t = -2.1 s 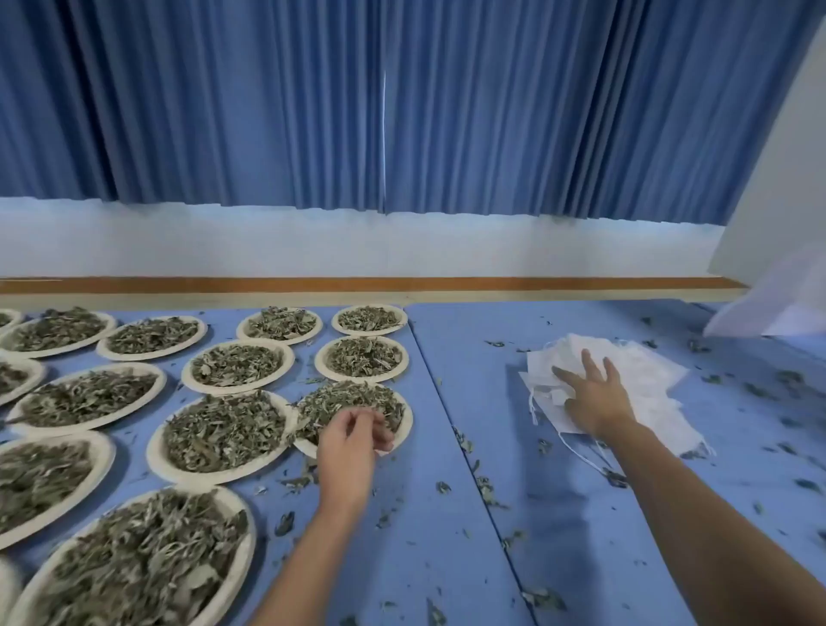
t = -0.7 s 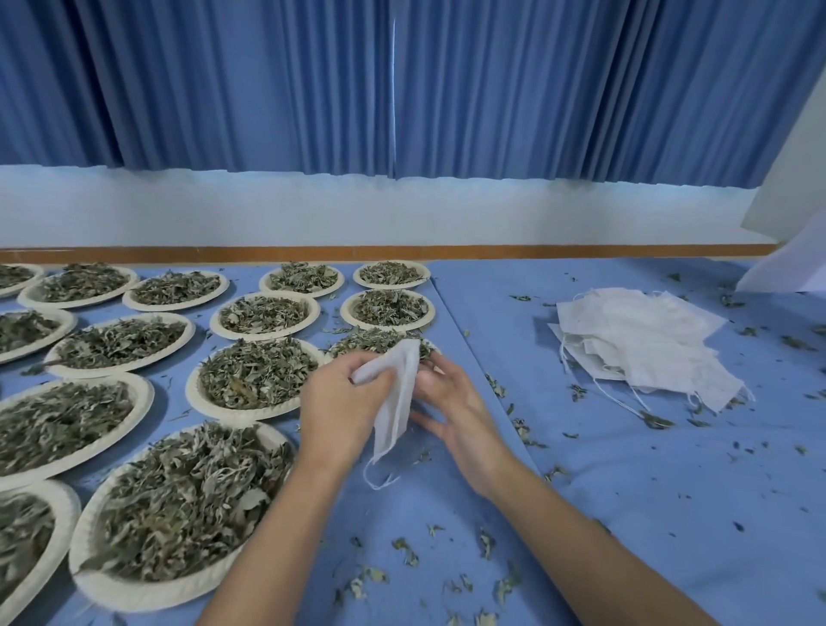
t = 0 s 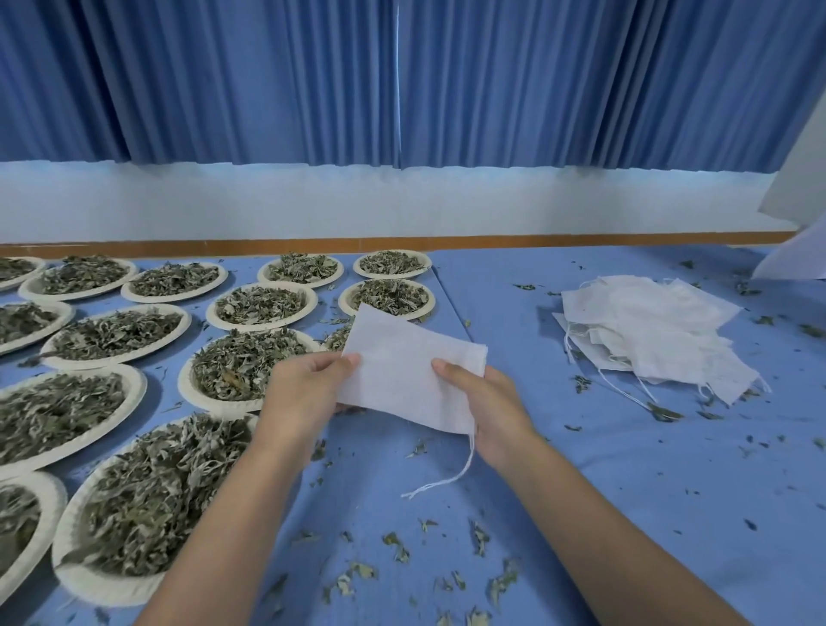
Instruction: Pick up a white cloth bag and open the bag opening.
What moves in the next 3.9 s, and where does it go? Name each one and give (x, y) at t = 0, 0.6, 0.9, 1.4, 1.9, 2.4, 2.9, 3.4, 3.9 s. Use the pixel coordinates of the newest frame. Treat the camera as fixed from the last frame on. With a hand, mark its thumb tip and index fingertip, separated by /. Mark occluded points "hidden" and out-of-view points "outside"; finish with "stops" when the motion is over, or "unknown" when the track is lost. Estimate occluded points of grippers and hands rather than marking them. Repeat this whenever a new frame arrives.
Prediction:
white cloth drawstring bag: (410, 370) (424, 409) (424, 404) (403, 392) (342, 331) (374, 354) (390, 355) (356, 349) (362, 347)
left hand: (354, 353)/(364, 359) (435, 394)/(413, 392) (441, 406)/(401, 399) (370, 360)/(366, 357) (369, 329)/(378, 317) (351, 336)/(357, 342) (377, 346)/(388, 347) (325, 318)/(333, 324) (337, 317)/(349, 320)
right hand: (432, 364)/(431, 357) (407, 379)/(414, 388) (400, 373)/(432, 393) (394, 405)/(390, 376) (365, 364)/(357, 351) (379, 358)/(376, 348) (381, 385)/(379, 358) (392, 346)/(379, 341) (378, 354)/(380, 324)

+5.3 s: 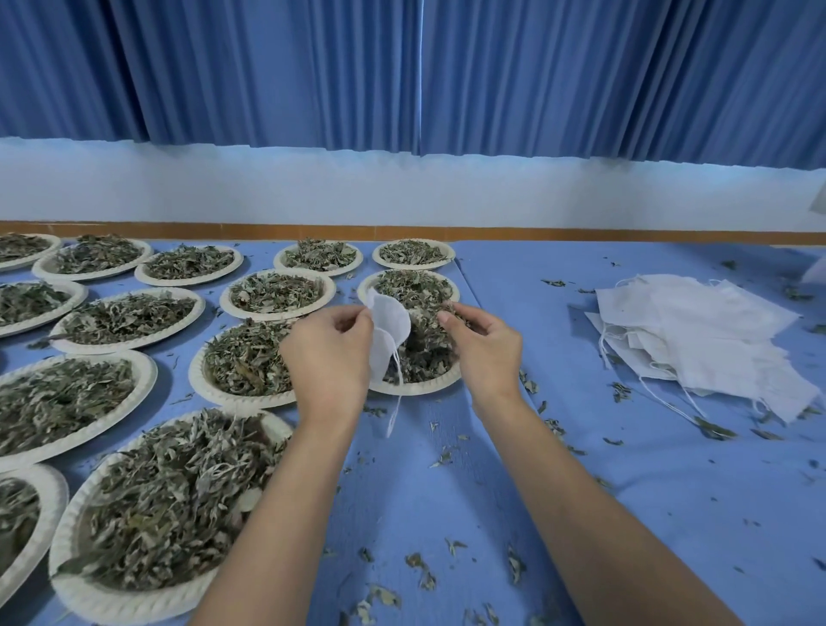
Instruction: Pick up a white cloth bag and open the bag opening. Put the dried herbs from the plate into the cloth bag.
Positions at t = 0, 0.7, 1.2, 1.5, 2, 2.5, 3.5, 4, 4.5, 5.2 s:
white cloth drawstring bag: (385, 330) (389, 343) (342, 328) (327, 340) (329, 339) (328, 331) (347, 302) (353, 290) (352, 282) (395, 278)
clump of dried herbs: (435, 330) (415, 303) (411, 309) (402, 320) (414, 323) (401, 315) (396, 315) (400, 328) (404, 326) (408, 322)
left hand: (360, 304)/(366, 304) (388, 312)/(390, 321) (388, 302)/(398, 310) (394, 283)/(396, 303) (412, 304)/(389, 308) (397, 319)/(386, 307) (401, 316)/(402, 298) (406, 304)/(399, 303) (399, 307)/(384, 309) (403, 315)/(378, 292)
right hand: (437, 308)/(445, 300) (423, 303)/(427, 288) (413, 323)/(412, 310) (410, 334)/(404, 325) (407, 329)/(421, 309) (411, 344)/(404, 284) (420, 314)/(406, 294) (413, 311)/(404, 285) (421, 313)/(411, 277) (421, 297)/(413, 294)

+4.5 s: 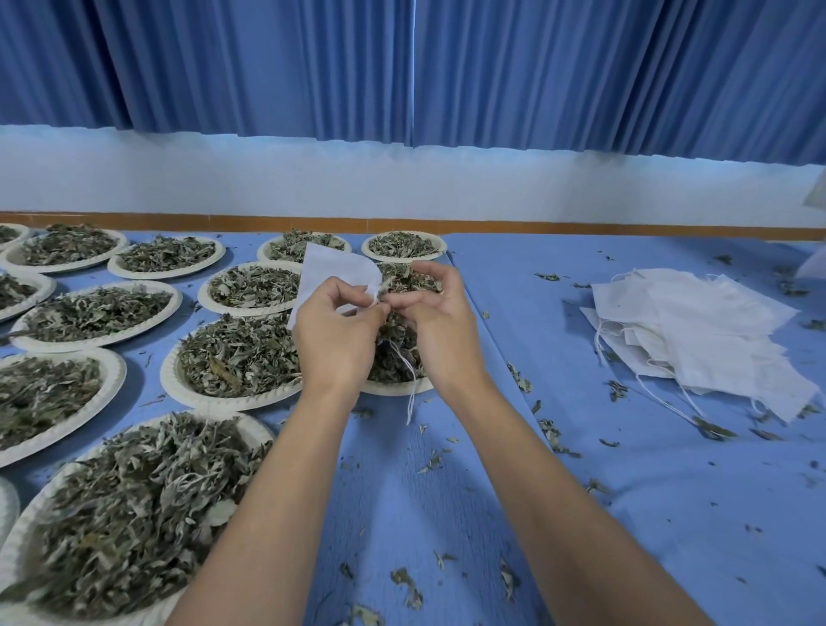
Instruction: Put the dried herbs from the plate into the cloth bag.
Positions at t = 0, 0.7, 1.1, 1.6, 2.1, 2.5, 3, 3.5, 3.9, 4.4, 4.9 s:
white cloth drawstring bag: (336, 275) (381, 271) (382, 268) (391, 284) (400, 284) (383, 298) (394, 279) (370, 294) (360, 289) (350, 290) (357, 286)
clump of dried herbs: (391, 323) (395, 318) (393, 323) (378, 320) (380, 313) (364, 322) (386, 308) (379, 317) (374, 314) (366, 302) (359, 290)
left hand: (386, 303)/(369, 305) (390, 311)/(362, 286) (381, 312)/(357, 290) (359, 298)/(359, 293) (388, 307)/(371, 289) (352, 308)/(341, 285) (371, 300)/(368, 267) (367, 299)/(363, 274) (352, 301)/(344, 287) (353, 292)/(336, 297) (366, 296)/(353, 291)
right hand: (409, 309)/(399, 270) (409, 291)/(400, 289) (405, 300)/(405, 303) (392, 299)/(385, 309) (404, 299)/(397, 302) (383, 322)/(377, 328) (401, 300)/(395, 304) (391, 304)/(387, 315) (380, 302)/(375, 306) (373, 307)/(372, 306) (386, 299)/(369, 285)

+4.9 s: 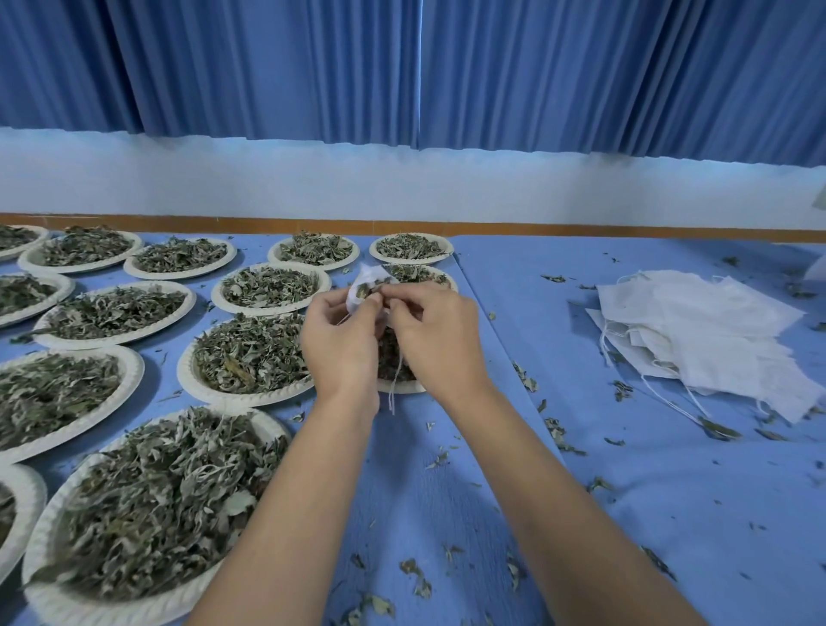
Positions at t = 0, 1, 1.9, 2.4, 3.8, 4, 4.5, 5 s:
white cloth drawstring bag: (368, 287) (381, 295) (375, 310) (373, 284) (394, 292) (392, 294) (405, 295) (403, 301)
left hand: (376, 296)/(364, 291) (378, 300)/(359, 291) (353, 303)/(344, 293) (359, 285)/(358, 284) (370, 313)/(385, 273) (373, 317)/(375, 274) (378, 274)/(393, 260) (404, 345)/(393, 249)
right hand: (395, 299)/(379, 286) (395, 302)/(395, 307) (378, 307)/(376, 306) (395, 296)/(393, 273) (400, 296)/(393, 271) (406, 295)/(395, 275) (384, 303)/(389, 285) (406, 294)/(412, 288)

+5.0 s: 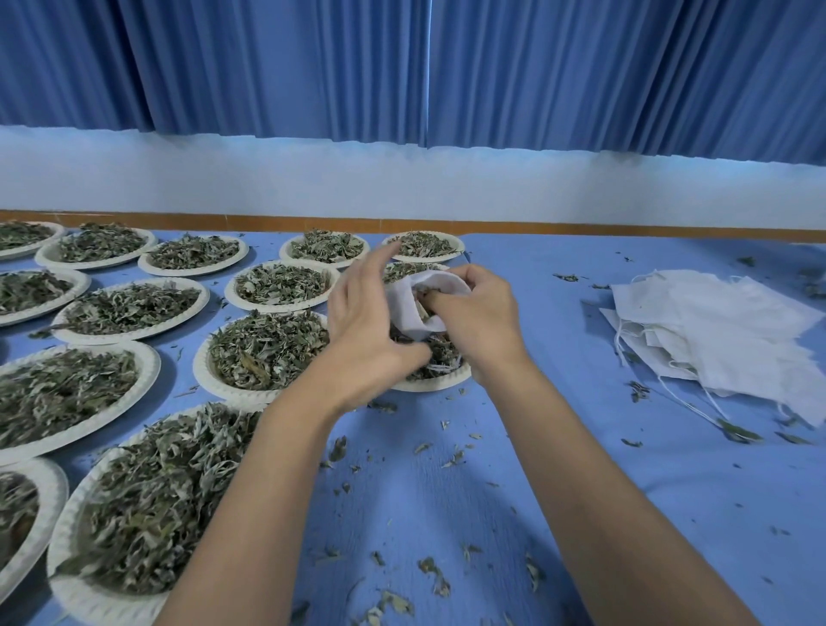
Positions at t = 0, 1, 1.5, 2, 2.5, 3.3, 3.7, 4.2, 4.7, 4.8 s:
white cloth drawstring bag: (419, 299) (360, 288) (361, 294) (369, 289) (400, 306) (409, 309) (400, 304) (309, 328) (386, 336) (384, 337)
clump of dried herbs: hidden hidden (425, 344) (439, 316) (432, 266) (427, 306) (410, 302) hidden hidden hidden
left hand: (422, 344)/(411, 246) (375, 309)/(342, 276) (374, 320)/(339, 289) (376, 305)/(341, 263) (406, 321)/(372, 293) (421, 326)/(390, 290) (418, 317)/(386, 278) (405, 325)/(395, 304) (369, 294)/(384, 293) (369, 293)/(380, 291)
right hand: (422, 293)/(428, 286) (414, 273)/(418, 271) (419, 354)/(417, 332) (433, 305)/(438, 296) (429, 264)/(443, 253) (414, 317)/(397, 309) (405, 304)/(417, 286) (397, 319)/(394, 333) (446, 317)/(434, 305) (435, 331)/(431, 310)

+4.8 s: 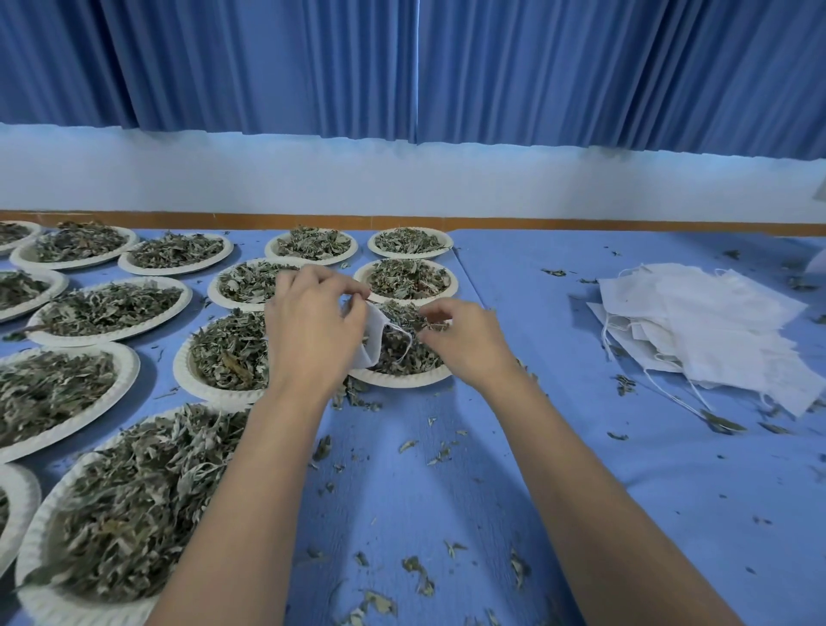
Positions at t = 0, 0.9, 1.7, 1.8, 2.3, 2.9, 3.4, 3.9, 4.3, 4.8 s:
white cloth drawstring bag: (368, 334) (367, 309) (365, 310) (363, 308) (343, 315) (324, 312) (332, 317) (329, 314) (315, 315) (324, 313)
clump of dried herbs: hidden (409, 343) (411, 321) (415, 314) (432, 279) (402, 294) (416, 316) (409, 302) (392, 308) (400, 311)
left hand: (352, 290)/(363, 287) (345, 272)/(357, 264) (340, 273)/(345, 272) (336, 272)/(343, 273) (373, 288)/(374, 298) (377, 286)/(382, 294) (419, 297)/(412, 303) (404, 307)/(394, 295) (376, 307)/(372, 300) (384, 305)/(389, 297)
right hand: (421, 327)/(418, 306) (383, 360)/(390, 331) (431, 315)/(417, 293) (431, 306)/(425, 285) (439, 285)/(443, 268) (410, 312)/(405, 291) (427, 322)/(400, 312) (416, 320)/(405, 268) (398, 316)/(384, 288) (413, 316)/(398, 305)

